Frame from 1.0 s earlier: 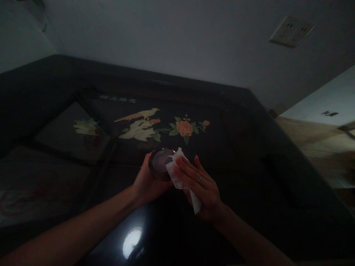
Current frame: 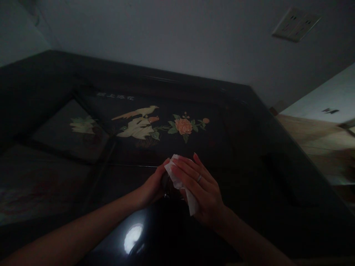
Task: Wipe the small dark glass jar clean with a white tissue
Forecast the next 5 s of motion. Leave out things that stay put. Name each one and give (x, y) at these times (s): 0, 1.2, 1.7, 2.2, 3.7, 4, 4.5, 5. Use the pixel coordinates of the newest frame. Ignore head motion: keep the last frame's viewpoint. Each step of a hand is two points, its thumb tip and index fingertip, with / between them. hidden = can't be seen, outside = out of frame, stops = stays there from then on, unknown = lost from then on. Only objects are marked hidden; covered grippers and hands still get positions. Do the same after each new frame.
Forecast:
small dark glass jar: hidden (168, 165) (162, 164) (164, 161) (166, 169) (175, 166) (168, 164) (169, 163)
white tissue: (180, 181) (173, 181) (178, 173) (172, 177) (180, 172) (168, 188) (207, 165) (203, 166)
right hand: (184, 189)/(172, 167) (174, 196)/(160, 178) (181, 186)/(172, 163) (174, 193)/(160, 171) (183, 183)/(170, 166) (165, 207)/(152, 190) (215, 163)/(195, 160) (206, 153)/(204, 151)

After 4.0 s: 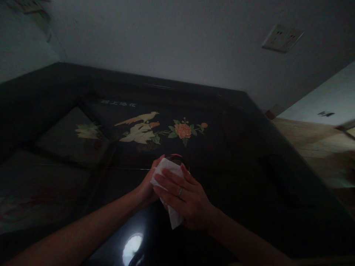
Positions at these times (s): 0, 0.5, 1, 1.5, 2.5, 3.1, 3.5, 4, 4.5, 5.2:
small dark glass jar: (175, 168) (168, 166) (169, 164) (175, 180) (211, 158) (230, 134) (232, 140) (227, 140) (224, 140) (222, 141)
white tissue: (169, 188) (204, 166) (202, 168) (204, 176) (238, 182) (239, 182) (238, 183) (235, 180) (231, 176) (229, 171)
left hand: (169, 158)/(181, 167) (160, 153)/(176, 158) (161, 152)/(177, 156) (166, 169)/(181, 163) (223, 145)/(218, 142) (245, 143)/(235, 122) (245, 150)/(240, 127) (237, 149)/(235, 128) (231, 149)/(232, 129) (233, 150)/(240, 144)
right hand: (166, 205)/(154, 190) (211, 164)/(193, 162) (203, 156)/(202, 154) (209, 154)/(208, 159) (242, 163)/(241, 154) (242, 173)/(239, 157) (243, 171)/(238, 160) (240, 167)/(235, 159) (238, 170)/(233, 154) (239, 166)/(235, 153)

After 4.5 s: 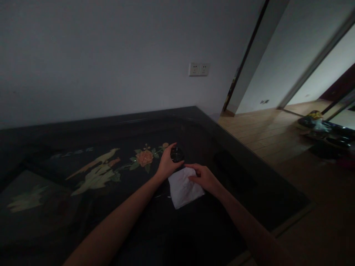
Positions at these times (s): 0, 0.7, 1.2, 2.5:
left hand: (182, 161)/(177, 144) (175, 164)/(179, 157) (181, 193)/(185, 176) (134, 201)/(143, 193)
right hand: (189, 179)/(184, 166) (191, 175)/(185, 164) (188, 179)/(185, 167) (188, 170)/(188, 158)

